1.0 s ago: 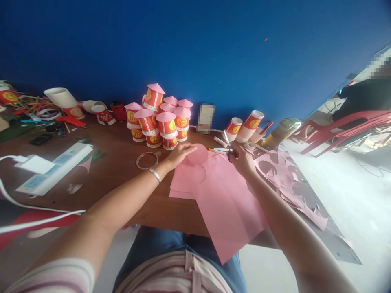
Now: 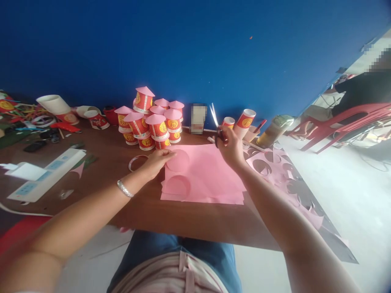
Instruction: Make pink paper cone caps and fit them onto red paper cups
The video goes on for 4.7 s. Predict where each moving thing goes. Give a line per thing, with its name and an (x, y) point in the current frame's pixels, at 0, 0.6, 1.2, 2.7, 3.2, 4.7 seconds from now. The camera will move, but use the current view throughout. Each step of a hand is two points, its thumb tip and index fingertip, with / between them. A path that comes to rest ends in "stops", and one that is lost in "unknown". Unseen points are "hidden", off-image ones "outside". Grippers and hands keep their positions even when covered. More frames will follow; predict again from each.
black-handled scissors: (219, 130) (201, 150) (201, 149) (176, 142) stops
pink paper circle: hidden (182, 162) (192, 157) (189, 169) (187, 169) (184, 165)
red paper cup with pink cone cap: (173, 120) (173, 120) (173, 120) (173, 120) (185, 133) (183, 138)
right hand: (218, 140)/(216, 129) (208, 161)/(205, 152) (209, 164)/(208, 157) (187, 141)/(193, 127) (189, 138)/(191, 124) (182, 147)/(189, 141)

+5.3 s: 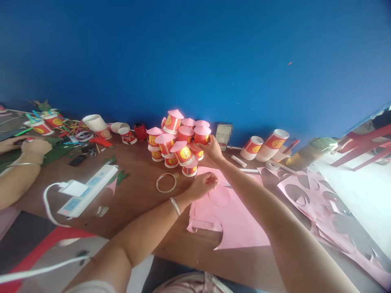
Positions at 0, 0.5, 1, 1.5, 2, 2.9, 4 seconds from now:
pink paper circle: (219, 195) (219, 195) (219, 195) (219, 195) (219, 195) (232, 195) (227, 189)
right hand: (196, 145)/(203, 139) (193, 145)/(199, 139) (193, 148)/(199, 142) (212, 159)/(210, 154) (215, 201)/(215, 184) (229, 194)/(229, 186) (237, 185)/(233, 184)

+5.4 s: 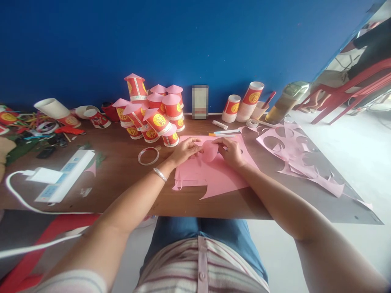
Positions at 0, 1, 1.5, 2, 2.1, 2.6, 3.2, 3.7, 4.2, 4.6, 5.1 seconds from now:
black-handled scissors: hidden (223, 150) (229, 150) (232, 138) (231, 137) (219, 142) (217, 143) (217, 149) (216, 152) stops
pink paper circle: (209, 151) (201, 143) (198, 140) (198, 143) (199, 144) (206, 147) (205, 146) (195, 137) (197, 140) stops
left hand: (203, 146)/(201, 143) (200, 145)/(196, 142) (196, 141)/(193, 145) (197, 142)/(193, 147) (198, 143)/(194, 149) (206, 149)/(199, 154) (203, 147)/(194, 153) (195, 139)/(192, 146) (198, 141)/(197, 146) stops
right hand: (220, 146)/(212, 144) (231, 151)/(226, 152) (238, 150)/(228, 148) (233, 145)/(231, 139) (228, 143)/(228, 137) (212, 150)/(216, 144) (213, 150)/(215, 144) (220, 158)/(214, 153) stops

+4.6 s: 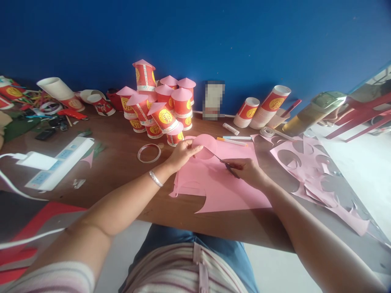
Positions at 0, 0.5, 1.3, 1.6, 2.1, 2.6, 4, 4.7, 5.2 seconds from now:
black-handled scissors: (224, 163) (224, 163) (237, 154) (242, 157) (236, 155) stops
pink paper circle: (205, 146) (204, 147) (207, 148) (212, 163) (212, 157) stops
white glue stick: (231, 129) (231, 129) (231, 129) (231, 129) (231, 128) (220, 135) (228, 132) (217, 139) (217, 143)
small white glue cap: hidden hidden hidden hidden (225, 124) (207, 133) hidden (217, 130) (217, 130)
left hand: (205, 146)/(203, 149) (204, 146)/(204, 149) (205, 147)/(200, 153) (209, 161)/(208, 148) (211, 152)/(210, 151) (214, 134)/(210, 128) (207, 146)/(212, 140) (216, 145)/(216, 139) (217, 147)/(216, 141)
right hand: (227, 169)/(219, 162) (225, 169)/(220, 162) (244, 158)/(237, 154) (251, 160)/(239, 156) (234, 129)/(235, 129) (220, 136)/(219, 136) (237, 131)/(233, 134) (226, 138)/(220, 139) (226, 136)/(223, 150)

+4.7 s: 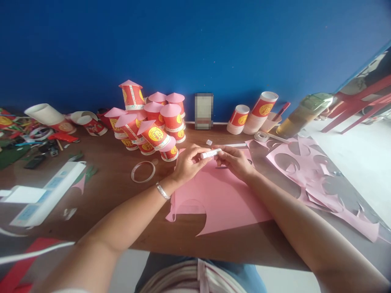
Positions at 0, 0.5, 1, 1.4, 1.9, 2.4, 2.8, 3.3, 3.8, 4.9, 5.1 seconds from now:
pink paper circle: (205, 173) (205, 173) (205, 173) (205, 173) (205, 173) (205, 173) (208, 183) stops
white glue stick: (211, 153) (210, 157) (210, 156) (209, 156) (210, 158) (221, 152) (213, 168) (212, 173) (211, 174) (218, 170) (222, 167)
left hand: (210, 158)/(210, 152) (211, 161)/(210, 154) (211, 160)/(210, 154) (210, 159)/(207, 157) (213, 162)/(209, 157) (210, 161)/(207, 151) (199, 179)/(202, 180) stops
right hand: (219, 151)/(214, 151) (219, 149)/(218, 162) (219, 149)/(224, 172) (217, 152)/(218, 166) (219, 150)/(225, 174) (222, 148)/(224, 149) (211, 166)/(215, 167) (213, 173)/(214, 173) (211, 173)/(213, 174) (220, 169)/(221, 170) (223, 166)/(225, 166)

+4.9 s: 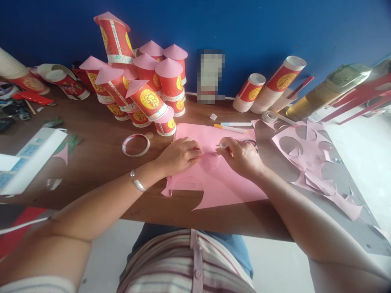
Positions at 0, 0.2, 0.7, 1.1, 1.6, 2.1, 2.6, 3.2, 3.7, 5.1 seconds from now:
white glue stick: (222, 147) (230, 143) (214, 152) (219, 150) (223, 148) (212, 153) (218, 150) (243, 132) (229, 135) (237, 120)
left hand: (200, 157)/(202, 156) (199, 157)/(201, 156) (201, 157)/(202, 156) (200, 157)/(202, 157) (199, 157)/(202, 155) (200, 158)/(203, 157) (200, 157)/(202, 156) (199, 156)/(201, 155) (208, 151)/(210, 134) (205, 121)/(214, 112)
right hand: (221, 147)/(223, 149) (226, 144)/(227, 145) (212, 152)/(213, 153) (218, 150)/(218, 152) (223, 147)/(224, 149) (210, 153)/(211, 155) (218, 149)/(218, 152) (242, 130)/(241, 133) (241, 128)/(231, 133) (245, 124)/(240, 122)

